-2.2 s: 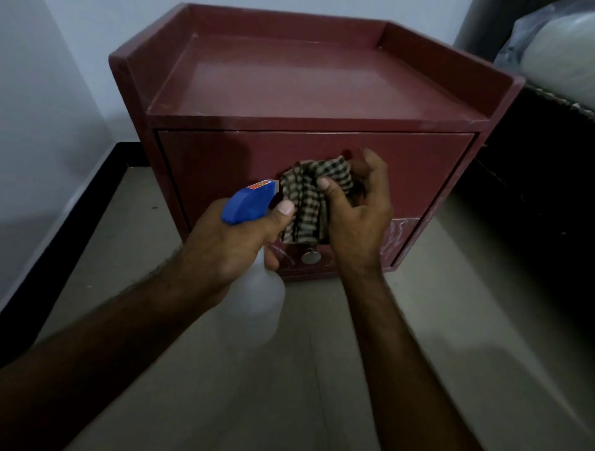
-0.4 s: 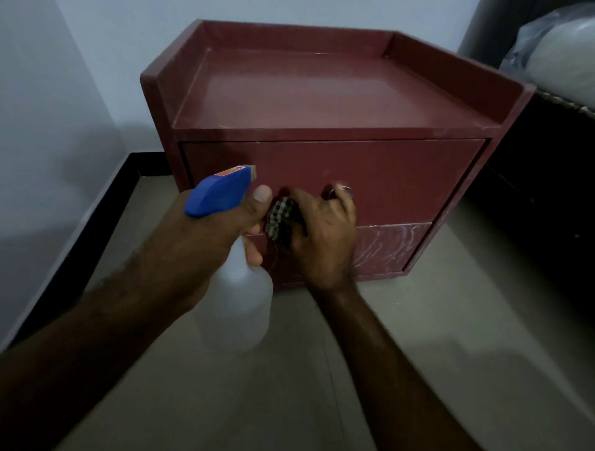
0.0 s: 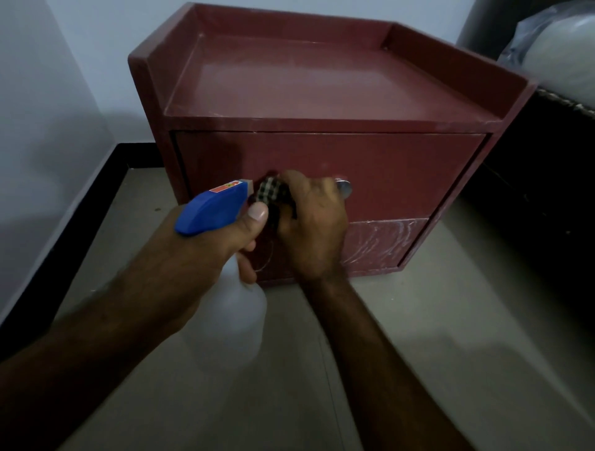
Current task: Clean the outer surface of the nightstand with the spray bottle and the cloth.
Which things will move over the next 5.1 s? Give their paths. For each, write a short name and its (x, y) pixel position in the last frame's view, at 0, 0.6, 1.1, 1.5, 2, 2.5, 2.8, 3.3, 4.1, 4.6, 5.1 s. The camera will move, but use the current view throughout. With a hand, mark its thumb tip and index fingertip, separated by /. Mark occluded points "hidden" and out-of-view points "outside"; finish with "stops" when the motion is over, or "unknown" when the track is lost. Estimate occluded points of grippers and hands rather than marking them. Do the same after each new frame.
translucent spray bottle with blue trigger head: (226, 282) (255, 302) (288, 321) (321, 337) (348, 334) (334, 342) (336, 334) (335, 333) (337, 331) (342, 327) (349, 323)
beige and black checkered cloth: (274, 195) (330, 279) (360, 299) (385, 300) (413, 308) (415, 307) (405, 291) (401, 276) (404, 269) (413, 256) (422, 247)
left hand: (259, 205)/(258, 215) (294, 234)/(292, 232) (330, 262)/(318, 277) (367, 284)/(353, 293) (390, 281)/(372, 290) (374, 288)/(358, 292) (380, 281)/(359, 279) (378, 277)/(363, 268) (380, 273)/(361, 278) (384, 270)/(363, 280) (391, 266)/(364, 288)
right hand: (297, 201)/(293, 179) (343, 258)/(329, 248) (381, 265)/(343, 262) (404, 283)/(380, 273) (414, 303)/(408, 293) (427, 300)/(418, 287) (411, 286)/(406, 281) (407, 272)/(404, 267) (406, 264)/(408, 259) (414, 253)/(422, 247) (421, 243)/(434, 237)

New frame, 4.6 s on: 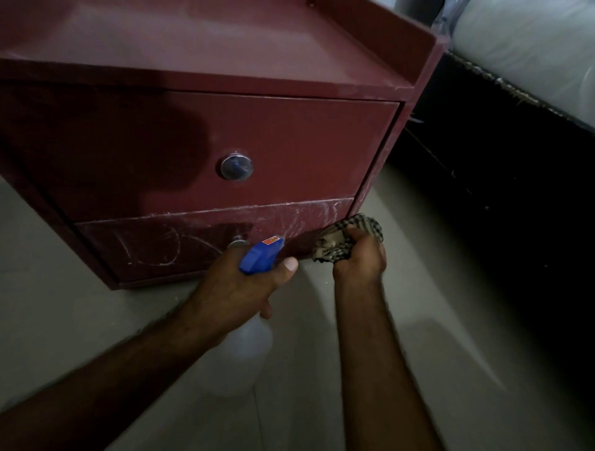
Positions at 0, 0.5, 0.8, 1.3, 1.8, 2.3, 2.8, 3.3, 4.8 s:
translucent spray bottle with blue trigger head: (245, 325) (248, 321) (251, 319) (257, 320) (257, 319) (257, 315) (249, 322) (248, 332) (232, 335)
beige and black checkered cloth: (342, 238) (349, 229) (348, 230) (352, 221) (359, 208) (367, 188) (347, 252) (320, 279) (308, 259)
left hand: (292, 258)/(274, 269) (298, 254)/(269, 280) (303, 249)/(277, 280) (310, 248)/(275, 277) (311, 243)/(286, 268) (312, 238)/(282, 262) (305, 245)/(272, 280) (299, 264)/(273, 286) (286, 270)/(276, 272)
right hand: (341, 235)/(351, 228) (346, 224)/(361, 217) (345, 228)/(357, 219) (350, 213)/(373, 209) (356, 202)/(376, 194) (368, 181)/(394, 172) (350, 247)/(356, 239) (326, 276)/(327, 267) (305, 257)/(320, 249)

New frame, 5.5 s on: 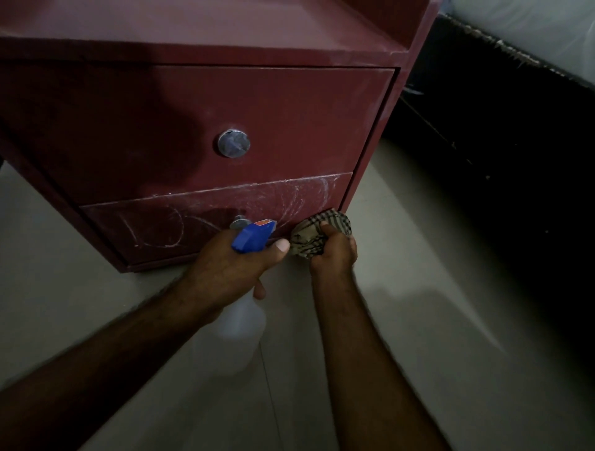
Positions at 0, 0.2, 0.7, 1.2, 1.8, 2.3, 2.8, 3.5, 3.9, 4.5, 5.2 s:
translucent spray bottle with blue trigger head: (237, 304) (236, 305) (238, 302) (239, 302) (238, 299) (237, 294) (238, 294) (234, 294) (232, 295) stops
beige and black checkered cloth: (317, 232) (318, 228) (319, 225) (325, 220) (329, 210) (334, 201) (341, 190) (312, 190) (311, 190) (329, 201) (308, 214)
left hand: (287, 240)/(273, 249) (286, 241)/(273, 244) (288, 239)/(271, 250) (289, 237)/(270, 249) (289, 233)/(269, 249) (288, 227)/(263, 245) (289, 226)/(267, 240) (287, 227)/(266, 251) (283, 228)/(266, 243) (276, 226)/(256, 246) (278, 227)/(260, 243)
right hand: (315, 229)/(329, 221) (316, 224)/(333, 215) (319, 222)/(331, 215) (326, 209)/(345, 210) (330, 199)/(364, 203) (337, 187)/(376, 191) (328, 190)/(369, 176) (305, 191)/(337, 166) (303, 189)/(333, 165) (319, 203)/(345, 182) (301, 219)/(321, 198)

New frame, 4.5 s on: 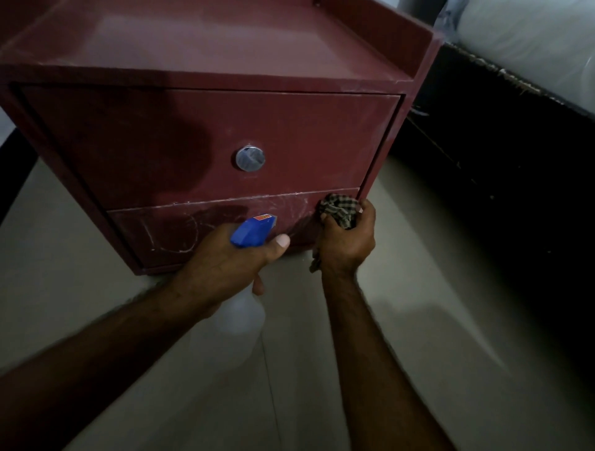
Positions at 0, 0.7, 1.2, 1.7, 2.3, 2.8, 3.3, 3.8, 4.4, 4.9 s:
translucent spray bottle with blue trigger head: (237, 299) (239, 298) (235, 301) (234, 302) (229, 300) (222, 299) stops
beige and black checkered cloth: (337, 214) (316, 226) (310, 236) (311, 240) (308, 251) (294, 256) (289, 258) (289, 253) (293, 245) (294, 241)
left hand: (287, 236)/(267, 254) (288, 237)/(271, 252) (285, 241)/(263, 257) (282, 242)/(269, 249) (275, 239)/(263, 247) (270, 235)/(253, 253) (270, 233)/(257, 255) (274, 233)/(260, 252) (272, 235)/(252, 257) (274, 234)/(252, 257)
right hand: (327, 216)/(353, 197) (309, 230)/(329, 211) (301, 239)/(321, 221) (306, 243)/(327, 227) (309, 244)/(332, 234) (301, 242)/(328, 238) (296, 249)/(327, 247) (294, 240)/(321, 239) (299, 231)/(331, 233) (299, 226)/(332, 228)

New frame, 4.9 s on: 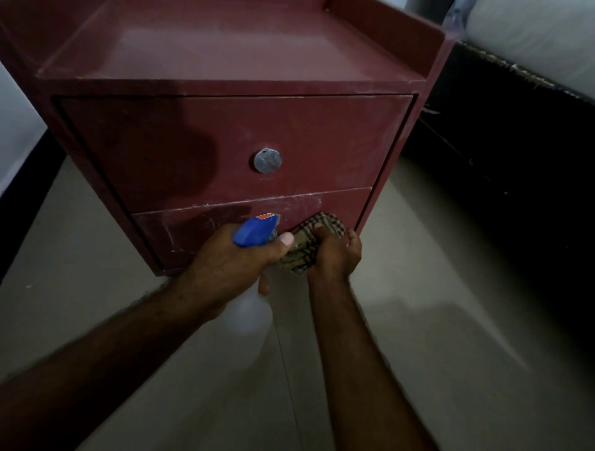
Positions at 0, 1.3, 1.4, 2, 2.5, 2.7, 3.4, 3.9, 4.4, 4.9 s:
translucent spray bottle with blue trigger head: (245, 297) (243, 295) (242, 294) (237, 294) (235, 299) (235, 299) (228, 301) (231, 295) (227, 295) (203, 303)
beige and black checkered cloth: (309, 241) (315, 225) (317, 227) (302, 217) (294, 222) (319, 221) (293, 236) (294, 237) (303, 240) (322, 243)
left hand: (293, 232)/(272, 254) (292, 229)/(272, 257) (289, 228)/(269, 255) (287, 228)/(274, 251) (285, 232)/(274, 255) (285, 232)/(268, 259) (276, 235)/(271, 249) (275, 232)/(266, 255) (273, 243)/(265, 248) (252, 259)/(240, 263)
right hand: (313, 226)/(345, 227) (321, 211)/(354, 210) (323, 213)/(354, 211) (301, 207)/(338, 193) (293, 212)/(328, 196) (317, 210)/(355, 200) (289, 230)/(324, 212) (289, 234)/(320, 216) (301, 237)/(323, 225) (317, 238)/(340, 230)

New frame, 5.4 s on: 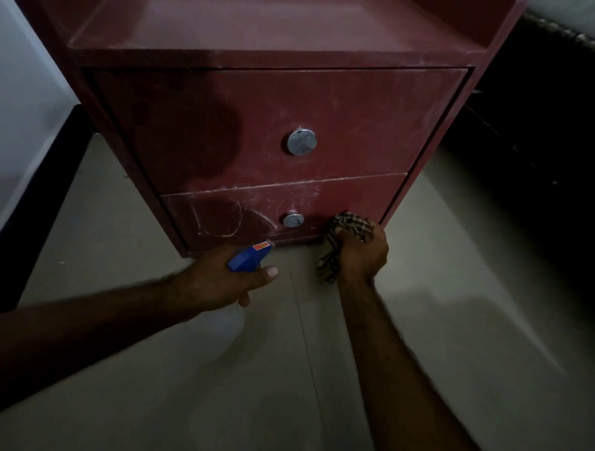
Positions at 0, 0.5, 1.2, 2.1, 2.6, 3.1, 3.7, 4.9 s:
translucent spray bottle with blue trigger head: (226, 309) (218, 313) (206, 309) (208, 305) (208, 304) (209, 302) (207, 304) (197, 304)
beige and black checkered cloth: (342, 233) (328, 238) (298, 246) (320, 216) (321, 211) (330, 213) (315, 200) (300, 205)
left hand: (277, 269)/(259, 275) (274, 271)/(261, 265) (262, 265)/(252, 259) (265, 261)/(254, 256) (265, 256)/(254, 251) (267, 256)/(258, 251) (267, 257)/(258, 249) (258, 258)/(245, 257)
right hand: (338, 230)/(361, 222) (324, 232)/(350, 222) (297, 238)/(329, 227) (316, 220)/(339, 192) (322, 215)/(349, 189) (327, 208)/(363, 188) (310, 192)/(350, 172) (301, 211)/(320, 177)

